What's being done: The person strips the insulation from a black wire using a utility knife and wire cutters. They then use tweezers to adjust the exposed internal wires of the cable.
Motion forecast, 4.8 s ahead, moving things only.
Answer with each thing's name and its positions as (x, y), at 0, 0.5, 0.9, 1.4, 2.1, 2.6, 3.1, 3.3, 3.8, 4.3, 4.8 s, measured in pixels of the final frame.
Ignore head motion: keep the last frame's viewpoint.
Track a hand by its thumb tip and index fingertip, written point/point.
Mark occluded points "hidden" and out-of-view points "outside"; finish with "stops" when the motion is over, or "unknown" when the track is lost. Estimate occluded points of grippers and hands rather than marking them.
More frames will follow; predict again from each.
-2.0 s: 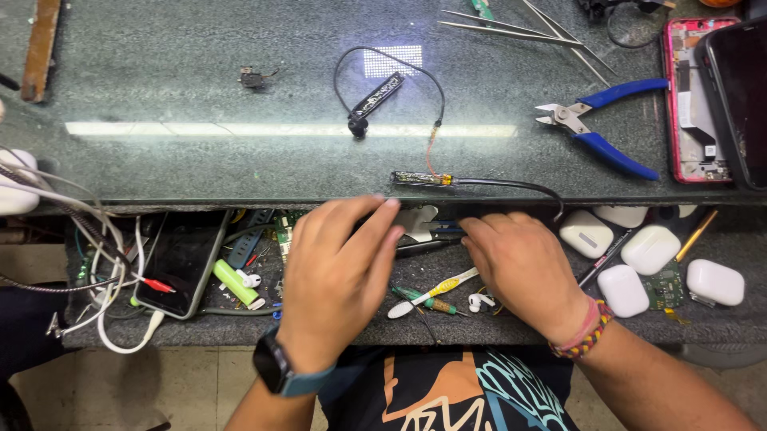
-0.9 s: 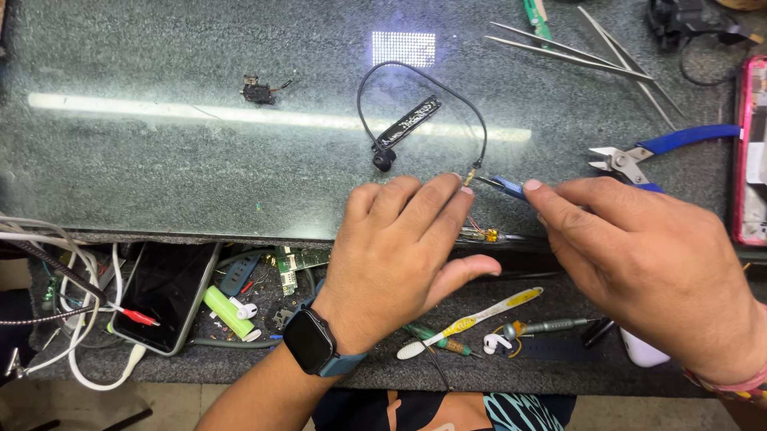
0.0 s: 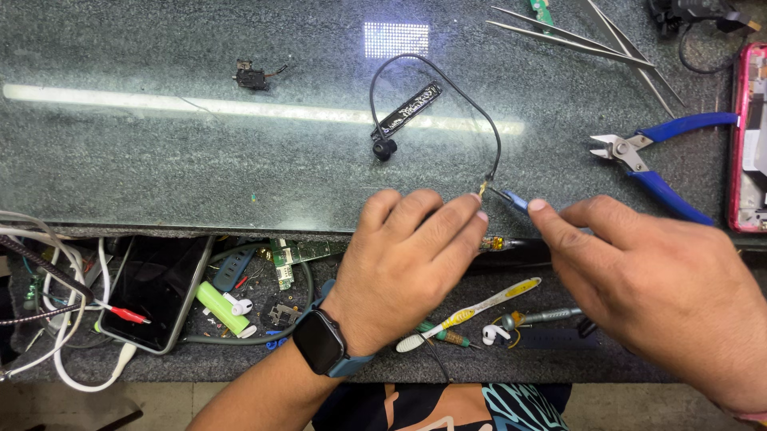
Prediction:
blue utility knife: (520, 204) (530, 249) (524, 258) (515, 263) (511, 264) (508, 262) (505, 257) (500, 258) (499, 256) (502, 260) (504, 264)
black earphone cable with earbud and exposed circuit board: (496, 165) (521, 200) (517, 210) (508, 216) (507, 220) (506, 220) (508, 218) (508, 218) (510, 218) (518, 225) (521, 230)
left hand: (471, 248)/(480, 217) (476, 284)/(484, 261) (470, 293)/(482, 270) (478, 286)/(483, 271) (481, 276)/(478, 267) (475, 279)/(475, 269) stops
right hand: (561, 263)/(532, 212) (568, 306)/(545, 256) (556, 318)/(538, 262) (537, 319)/(526, 268) (530, 322)/(521, 272) (528, 321)/(519, 271) (526, 327)/(519, 272) (521, 326)/(513, 271) (515, 326)/(509, 272) stops

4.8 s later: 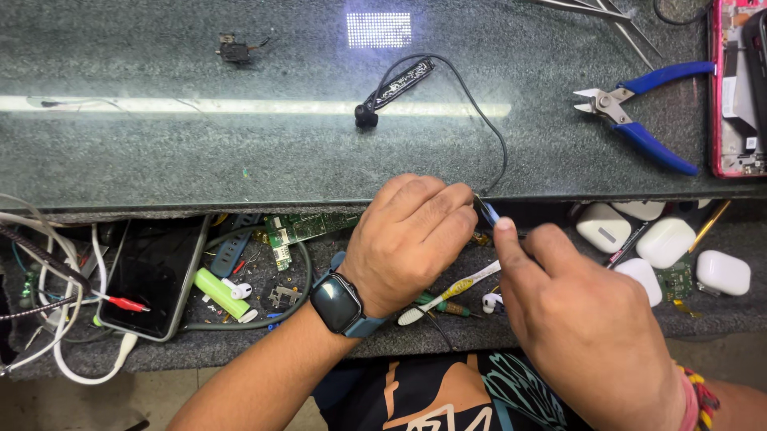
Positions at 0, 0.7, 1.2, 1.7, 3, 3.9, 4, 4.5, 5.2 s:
blue utility knife: (493, 215) (490, 211) (487, 212) (488, 214) (502, 208) (492, 187) (492, 185) (530, 188) (484, 211)
black earphone cable with earbud and exposed circuit board: (503, 170) (505, 169) (506, 173) (508, 170) (507, 169) (500, 134) (501, 133) (505, 152) (500, 164)
left hand: (463, 229)/(466, 215) (466, 231)/(466, 216) (463, 227)/(467, 214) (463, 229)/(468, 212) (464, 231)/(469, 212) (462, 215)/(462, 210) (463, 215)/(460, 208) (465, 211)/(461, 201) (460, 219)/(461, 210)
right hand: (504, 278)/(498, 224) (499, 278)/(492, 224) (500, 270)/(492, 221) (499, 274)/(494, 224) (514, 259)/(516, 210) (472, 200)/(491, 157) (473, 199)/(494, 156) (532, 217)/(526, 155) (510, 270)/(493, 221)

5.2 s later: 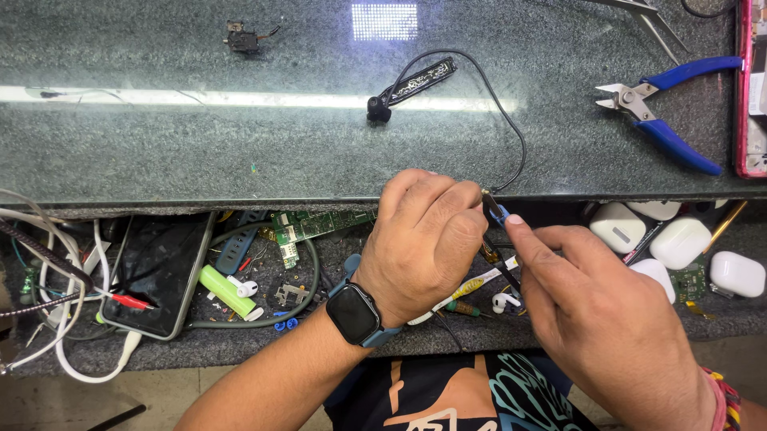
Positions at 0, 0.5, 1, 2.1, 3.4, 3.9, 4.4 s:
right hand: (526, 276)/(510, 225) (520, 282)/(508, 222) (524, 284)/(511, 228) (508, 276)/(500, 218) (500, 278)/(493, 225) (516, 268)/(515, 224) (514, 277)/(506, 223)

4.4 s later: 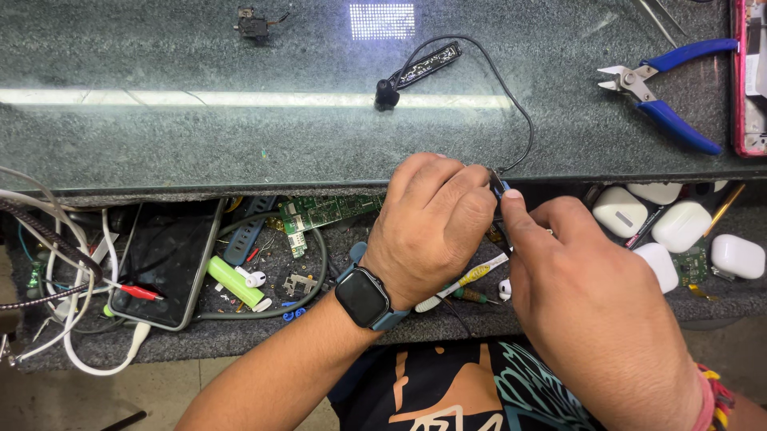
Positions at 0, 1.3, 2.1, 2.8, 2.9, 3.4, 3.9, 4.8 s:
right hand: (518, 254)/(509, 202) (503, 251)/(496, 195) (503, 254)/(493, 197) (516, 254)/(507, 207) (507, 250)/(498, 204) (505, 251)/(492, 191) (508, 253)/(495, 198) (508, 252)/(499, 207)

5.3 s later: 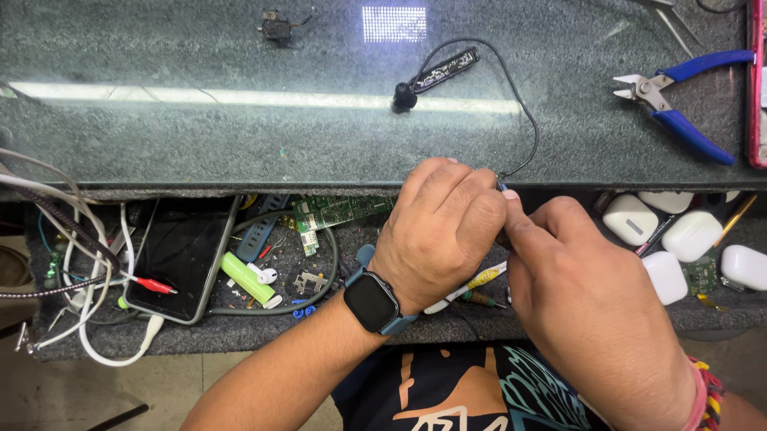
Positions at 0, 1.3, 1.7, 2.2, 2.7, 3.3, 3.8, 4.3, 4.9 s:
blue utility knife: (505, 189) (504, 194) (504, 200) (513, 203) (558, 177) (549, 173) (549, 171) (551, 170) (564, 171)
black earphone cable with earbud and exposed circuit board: (535, 148) (537, 157) (535, 161) (534, 153) (531, 164) (533, 128) (529, 133) (525, 134) (523, 118)
left hand: (498, 212)/(496, 202) (494, 210)/(494, 203) (497, 211)/(493, 198) (489, 212)/(489, 201) (496, 208)/(486, 193) (503, 203)/(484, 182) (501, 212)/(488, 182) (499, 206)/(482, 184) (483, 207)/(481, 184)
right hand: (515, 255)/(504, 203) (513, 251)/(501, 207) (514, 259)/(500, 198) (523, 256)/(518, 206) (514, 197)/(548, 108) (511, 195)/(555, 128) (511, 194)/(557, 133) (508, 185)/(556, 131) (520, 188)/(551, 146)

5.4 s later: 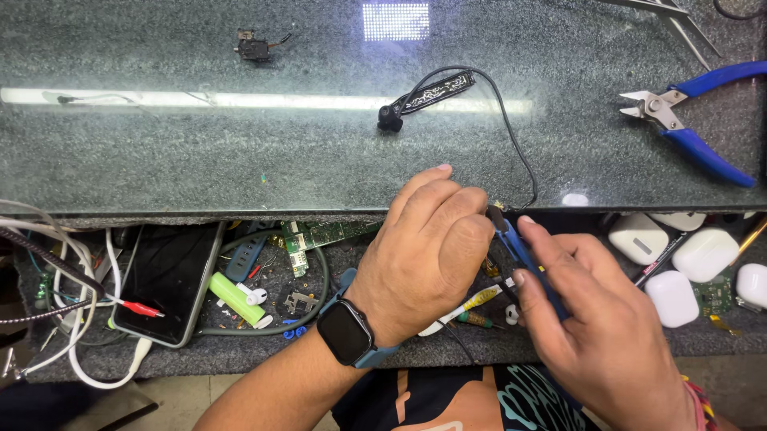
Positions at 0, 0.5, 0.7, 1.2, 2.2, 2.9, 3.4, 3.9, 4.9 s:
blue utility knife: (525, 256) (508, 230) (505, 226) (502, 225) (498, 229) (498, 223) (499, 234) (496, 222) (552, 259)
left hand: (482, 238)/(483, 225) (488, 243)/(489, 230) (491, 243)/(489, 231) (489, 245)/(487, 231) (491, 240)/(485, 233) (497, 242)/(484, 233) (498, 242)/(485, 232) (493, 241)/(483, 237) (474, 233)/(476, 232)
right hand: (520, 282)/(523, 228) (517, 289)/(511, 239) (517, 297)/(507, 239) (513, 293)/(503, 237) (504, 295)/(494, 235) (506, 292)/(496, 232) (502, 293)/(487, 232) (503, 288)/(489, 234) (576, 238)/(588, 215)

